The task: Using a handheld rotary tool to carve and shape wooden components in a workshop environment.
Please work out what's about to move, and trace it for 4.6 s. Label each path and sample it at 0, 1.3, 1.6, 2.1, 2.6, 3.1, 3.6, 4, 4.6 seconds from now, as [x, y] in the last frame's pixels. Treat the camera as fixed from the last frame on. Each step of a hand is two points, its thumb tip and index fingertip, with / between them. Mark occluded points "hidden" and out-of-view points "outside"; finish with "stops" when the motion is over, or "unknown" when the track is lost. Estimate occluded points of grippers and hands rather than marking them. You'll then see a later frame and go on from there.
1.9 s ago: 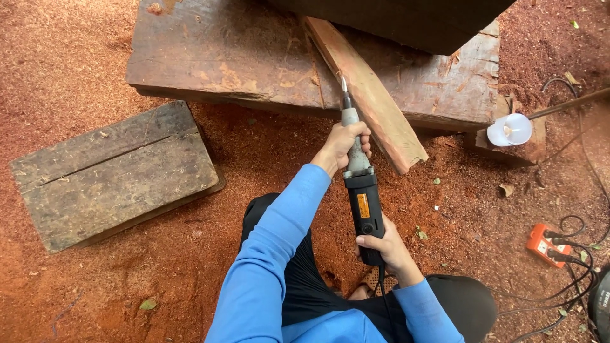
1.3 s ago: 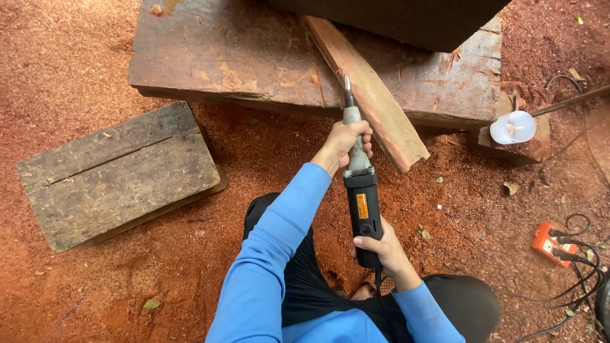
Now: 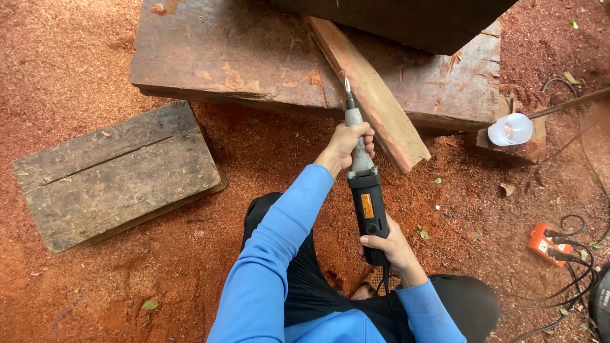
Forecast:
left hand: [370, 131]/[369, 130] [377, 128]/[376, 129] [374, 123]/[370, 120] stops
right hand: [360, 238]/[367, 224] [358, 241]/[359, 223] [359, 231]/[363, 222] [362, 229]/[367, 218] [364, 228]/[370, 214] stops

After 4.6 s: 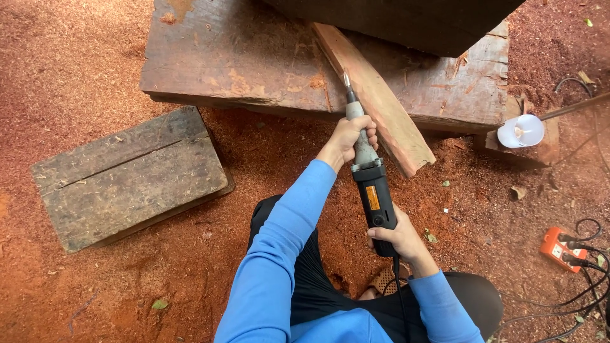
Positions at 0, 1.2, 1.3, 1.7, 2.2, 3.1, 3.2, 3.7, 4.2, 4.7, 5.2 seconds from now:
black and gray corded rotary grinder: [368, 169] [369, 170] [369, 170] [369, 172] [367, 171] [361, 158] stops

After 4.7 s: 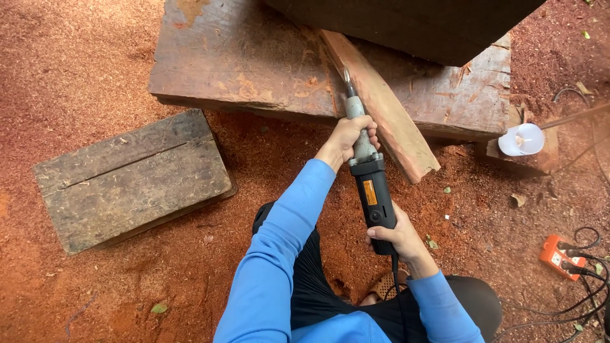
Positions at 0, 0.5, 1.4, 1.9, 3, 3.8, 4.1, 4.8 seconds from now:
right hand: [366, 232]/[374, 213] [368, 232]/[376, 214] [367, 233]/[374, 217] [368, 231]/[374, 216] [370, 233]/[376, 215] [369, 231]/[375, 216] [374, 229]/[379, 215] [377, 224]/[380, 208]

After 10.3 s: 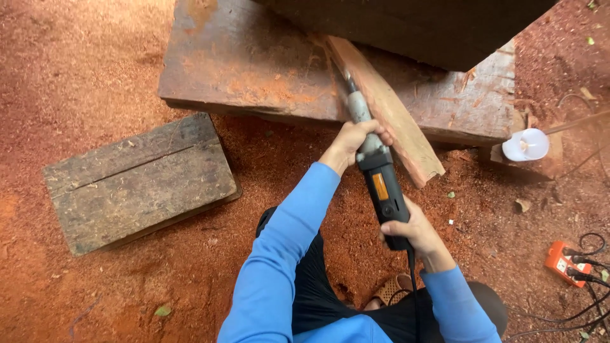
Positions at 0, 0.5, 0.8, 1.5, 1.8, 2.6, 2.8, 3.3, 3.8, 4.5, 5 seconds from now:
black and gray corded rotary grinder: [374, 157] [446, 123] [451, 98] [449, 85] [448, 80] [452, 83] [452, 84] [453, 86] [461, 86] [458, 84] [455, 81]
left hand: [383, 128]/[384, 130] [420, 71]/[427, 70] [415, 65]/[413, 63] [408, 54]/[416, 57] [409, 50]/[417, 55] [412, 54]/[419, 58] [414, 55]/[420, 61] [414, 58]/[420, 61] [420, 57]/[427, 60] [420, 55]/[426, 60] [416, 51]/[422, 56]
right hand: [380, 230]/[382, 210] [491, 196]/[488, 140] [511, 157]/[500, 107] [520, 142]/[509, 92] [523, 138]/[511, 91] [531, 136]/[515, 91] [530, 138]/[516, 92] [529, 143]/[513, 97] [540, 142]/[527, 91] [534, 139]/[515, 95] [531, 136]/[516, 89]

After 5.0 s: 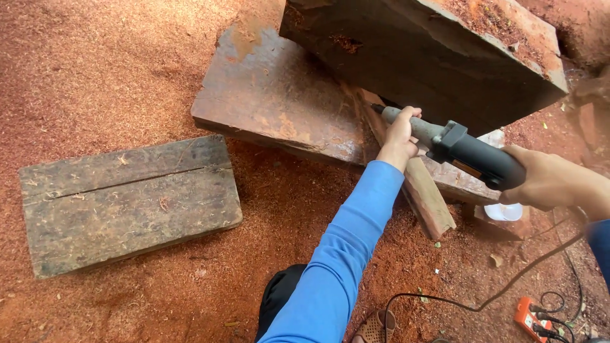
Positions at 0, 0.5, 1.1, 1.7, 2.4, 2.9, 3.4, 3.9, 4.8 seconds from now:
black and gray corded rotary grinder: [447, 142] [447, 144] [448, 143] [450, 147] [448, 148] [448, 143] [438, 153] [447, 197] [418, 166]
left hand: [414, 109]/[417, 114] [415, 109]/[418, 115] [415, 109]/[419, 115] [416, 115]/[419, 118] [416, 114]/[419, 118] [414, 109]/[419, 115] [402, 123]/[404, 128] [444, 155]/[422, 162] [395, 147]/[395, 143]
right hand: [512, 203]/[499, 160] [510, 208]/[498, 167] [511, 207]/[497, 162] [518, 209]/[503, 166] [513, 210]/[499, 170] [515, 205]/[503, 159] [508, 207]/[484, 167] [478, 273]/[462, 239] [483, 211]/[462, 169]

